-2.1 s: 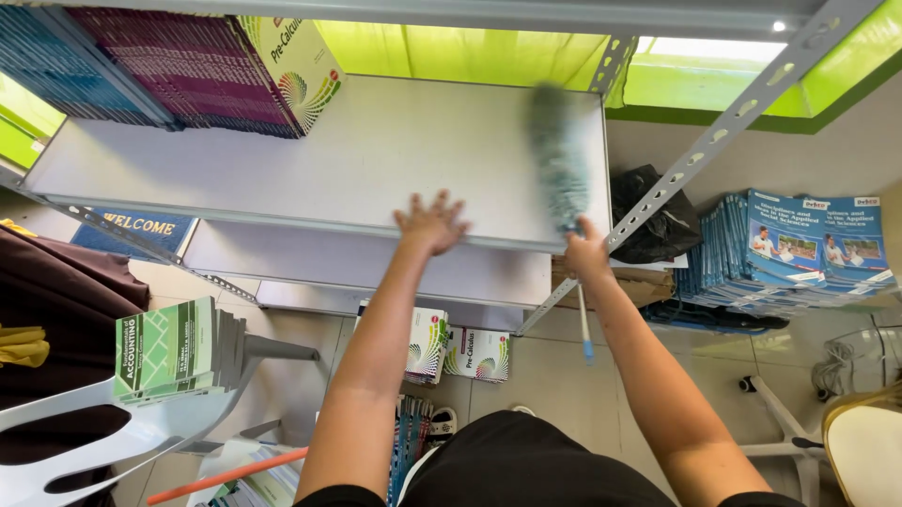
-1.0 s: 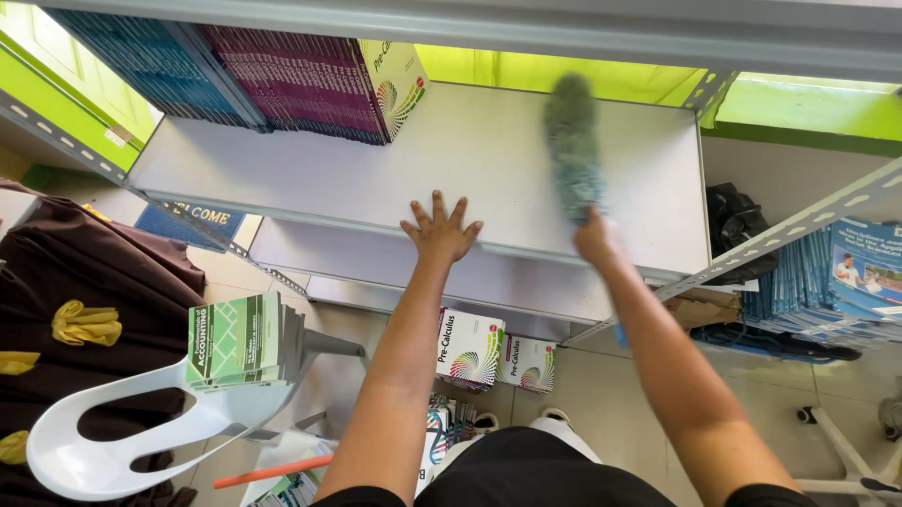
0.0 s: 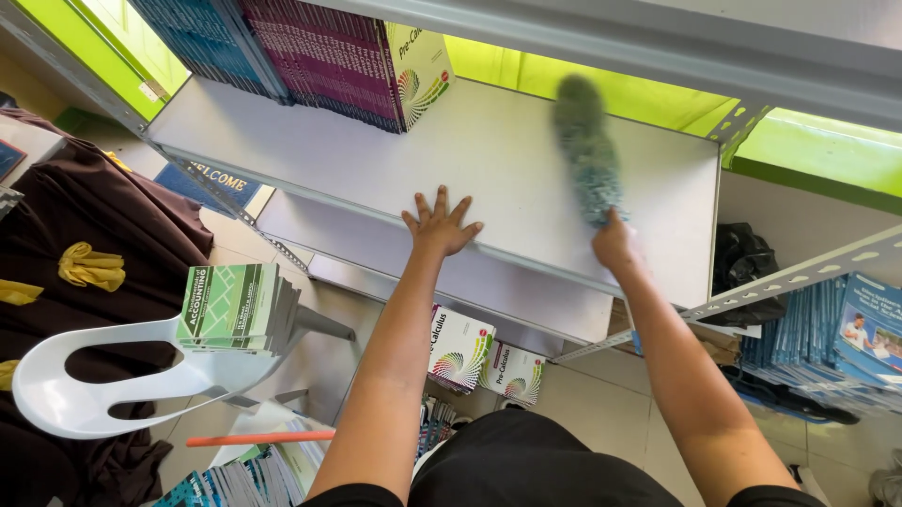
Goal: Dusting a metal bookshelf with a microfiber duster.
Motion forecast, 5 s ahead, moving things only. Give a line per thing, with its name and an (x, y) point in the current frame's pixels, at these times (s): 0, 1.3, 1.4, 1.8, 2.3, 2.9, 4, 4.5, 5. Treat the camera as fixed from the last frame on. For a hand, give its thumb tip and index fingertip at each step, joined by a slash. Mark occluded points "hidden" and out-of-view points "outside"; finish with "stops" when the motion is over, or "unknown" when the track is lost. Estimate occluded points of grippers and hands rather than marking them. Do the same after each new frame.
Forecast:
fluffy blue-green microfiber duster: (591, 158) (512, 188) (489, 194) (624, 202) (660, 225) (595, 212) (651, 247) (691, 199) (532, 178)
left hand: (482, 224)/(467, 198) (481, 226)/(466, 199) (477, 230)/(464, 204) (481, 224)/(466, 197) (483, 224)/(468, 197) (552, 252)/(548, 228) (613, 319)/(619, 267) (541, 252)/(530, 227) (547, 249)/(536, 225)
right hand: (604, 229)/(608, 206) (542, 259)/(546, 237) (538, 262)/(538, 241) (615, 275)/(624, 270) (640, 302)/(652, 285) (575, 290)/(574, 298) (645, 326)/(653, 310) (659, 254)/(669, 247) (547, 245)/(549, 227)

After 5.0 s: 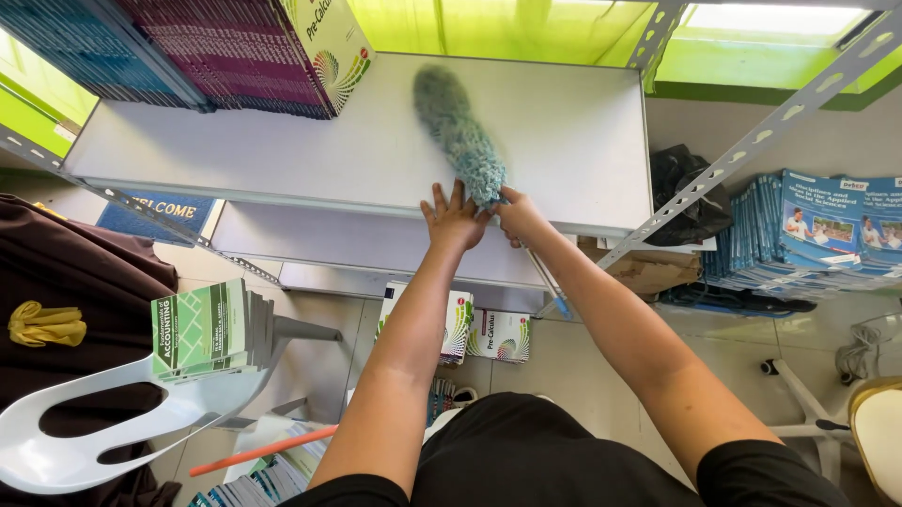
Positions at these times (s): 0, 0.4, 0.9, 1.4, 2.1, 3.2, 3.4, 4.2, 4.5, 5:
fluffy blue-green microfiber duster: (465, 144) (619, 154) (541, 143) (454, 132) (372, 170) (272, 176) (279, 145) (185, 154) (190, 156) (131, 138)
left hand: (493, 210)/(479, 190) (456, 201)/(442, 178) (417, 201)/(394, 180) (400, 198)/(375, 177) (380, 200)/(369, 187) (277, 193)/(240, 189) (268, 193)/(232, 197) (259, 185)/(225, 191) (228, 184)/(190, 198) (232, 184)/(184, 199)
right hand: (493, 207)/(492, 190) (609, 222)/(612, 210) (563, 210)/(566, 192) (509, 189)/(504, 168) (460, 196)/(447, 174) (366, 186)/(352, 171) (360, 171)/(350, 153) (278, 161)/(264, 142) (278, 155)/(262, 139) (230, 182)/(204, 155)

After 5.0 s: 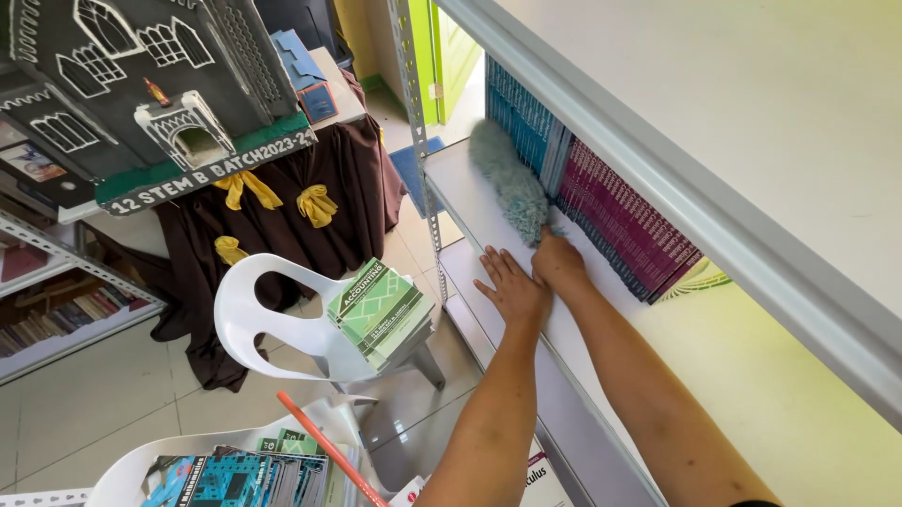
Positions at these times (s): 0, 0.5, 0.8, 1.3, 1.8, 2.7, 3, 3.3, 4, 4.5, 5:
fluffy blue-green microfiber duster: (514, 186) (485, 196) (516, 232) (593, 322) (733, 438) outside outside outside outside (866, 480) (836, 444)
left hand: (538, 272)/(497, 249) (547, 276)/(508, 247) (555, 271)/(512, 244) (578, 308)/(547, 285) (707, 438)/(701, 382) outside outside (777, 503)/(775, 459) (735, 466)/(723, 417) (718, 450)/(697, 394) (717, 450)/(700, 397)
right hand: (540, 272)/(541, 232) (520, 264)/(522, 243) (566, 308)/(564, 285) (642, 423)/(640, 391) outside outside outside outside outside outside outside

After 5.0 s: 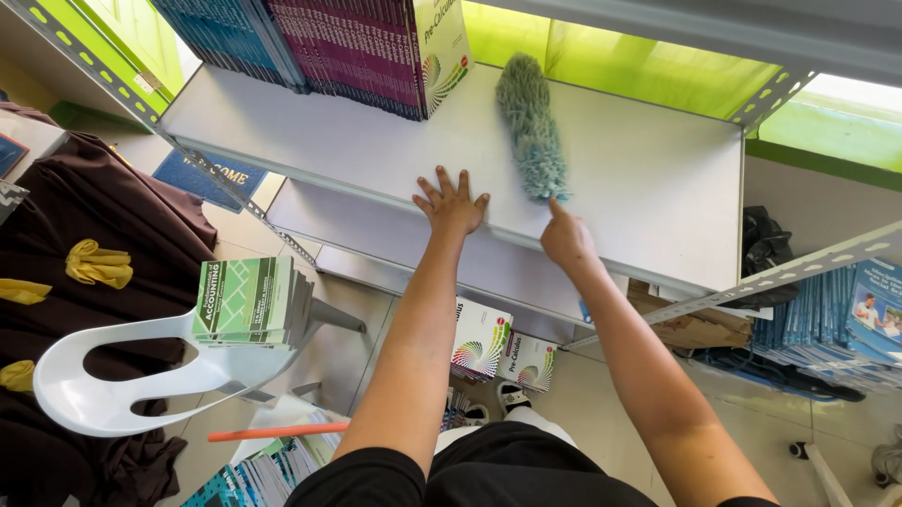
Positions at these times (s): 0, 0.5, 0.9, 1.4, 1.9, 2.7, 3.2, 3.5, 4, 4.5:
fluffy blue-green microfiber duster: (533, 135) (513, 135) (538, 145) (626, 184) (691, 205) (634, 206) (625, 207) (693, 213) (708, 203) (715, 178)
left hand: (486, 196)/(462, 172) (485, 198)/(462, 174) (484, 199)/(462, 174) (527, 214)/(509, 186) (570, 234)/(560, 205) (567, 233)/(558, 203) (600, 241)/(597, 212) (624, 251)/(621, 222) (694, 243)/(682, 208) (703, 201)/(694, 165)
right hand: (553, 223)/(552, 195) (536, 219)/(534, 195) (554, 233)/(555, 209) (631, 281)/(636, 253) (662, 297)/(671, 270) (641, 302)/(648, 280) (631, 308)/(640, 281) (654, 309)/(676, 285) (652, 309)/(677, 284) (667, 290)/(677, 264)

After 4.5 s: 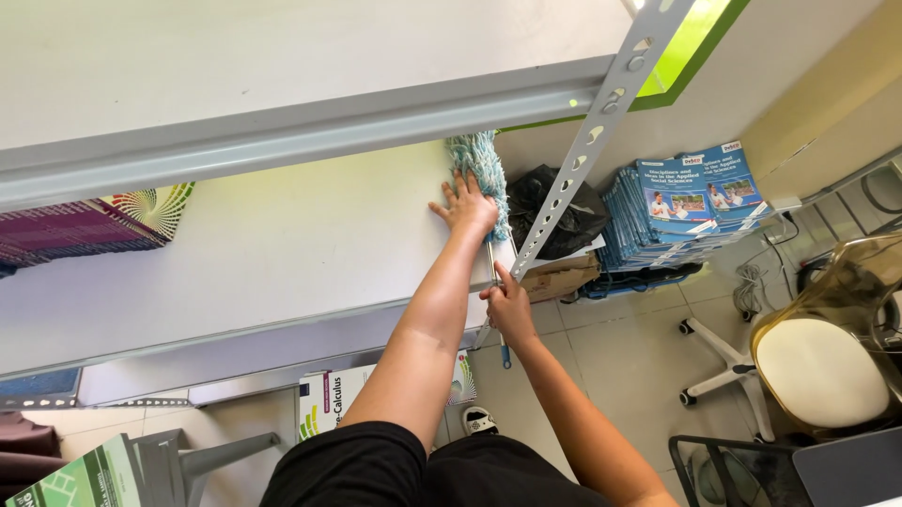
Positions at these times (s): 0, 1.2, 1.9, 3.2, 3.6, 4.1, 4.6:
fluffy blue-green microfiber duster: (482, 177) (473, 201) (486, 204) (427, 181) (330, 229) (333, 222) (357, 214)
left hand: (489, 197)/(468, 170) (366, 268)/(344, 247) (356, 275)/(335, 255) (355, 273)/(335, 255) (346, 276)/(335, 264) (303, 278)/(292, 260) (300, 293)/(279, 275)
right hand: (494, 289)/(494, 261) (487, 269)/(490, 240) (498, 273)/(502, 245) (459, 248)/(456, 217) (385, 290)/(371, 256) (381, 288)/(373, 256) (397, 283)/(390, 248)

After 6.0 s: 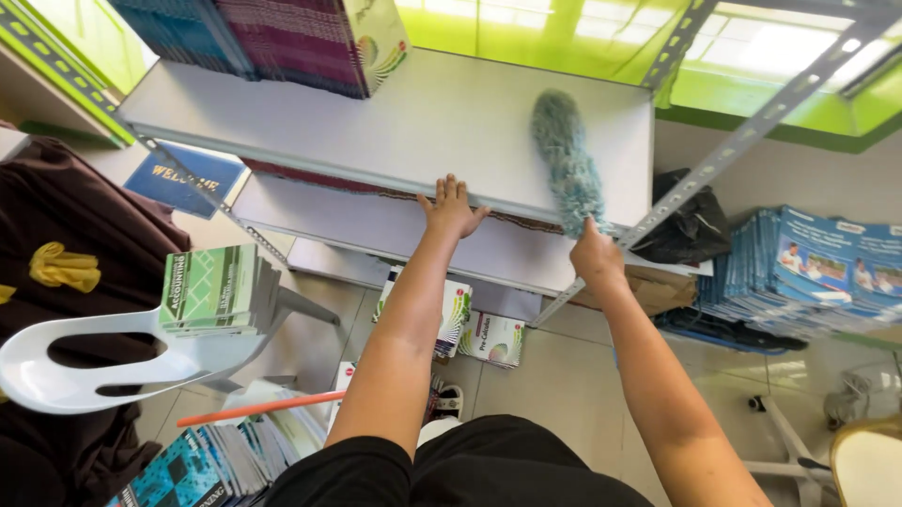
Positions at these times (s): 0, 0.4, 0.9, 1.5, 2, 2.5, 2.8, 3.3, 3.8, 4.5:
fluffy blue-green microfiber duster: (569, 169) (509, 179) (577, 173) (576, 170) (595, 175) (579, 164) (488, 157) (582, 165) (579, 162) (609, 148)
left hand: (488, 210)/(459, 181) (496, 205)/(471, 177) (495, 204)/(472, 178) (492, 210)/(472, 179) (480, 192)/(454, 170) (458, 178)/(440, 156) stops
right hand: (580, 239)/(586, 218) (534, 252)/(537, 228) (570, 226)/(563, 234) (561, 243)/(574, 214) (577, 236)/(584, 231) (571, 228)/(579, 216) (502, 228)/(503, 204) (565, 235)/(579, 212) (574, 228)/(581, 214) (585, 208)/(594, 195)

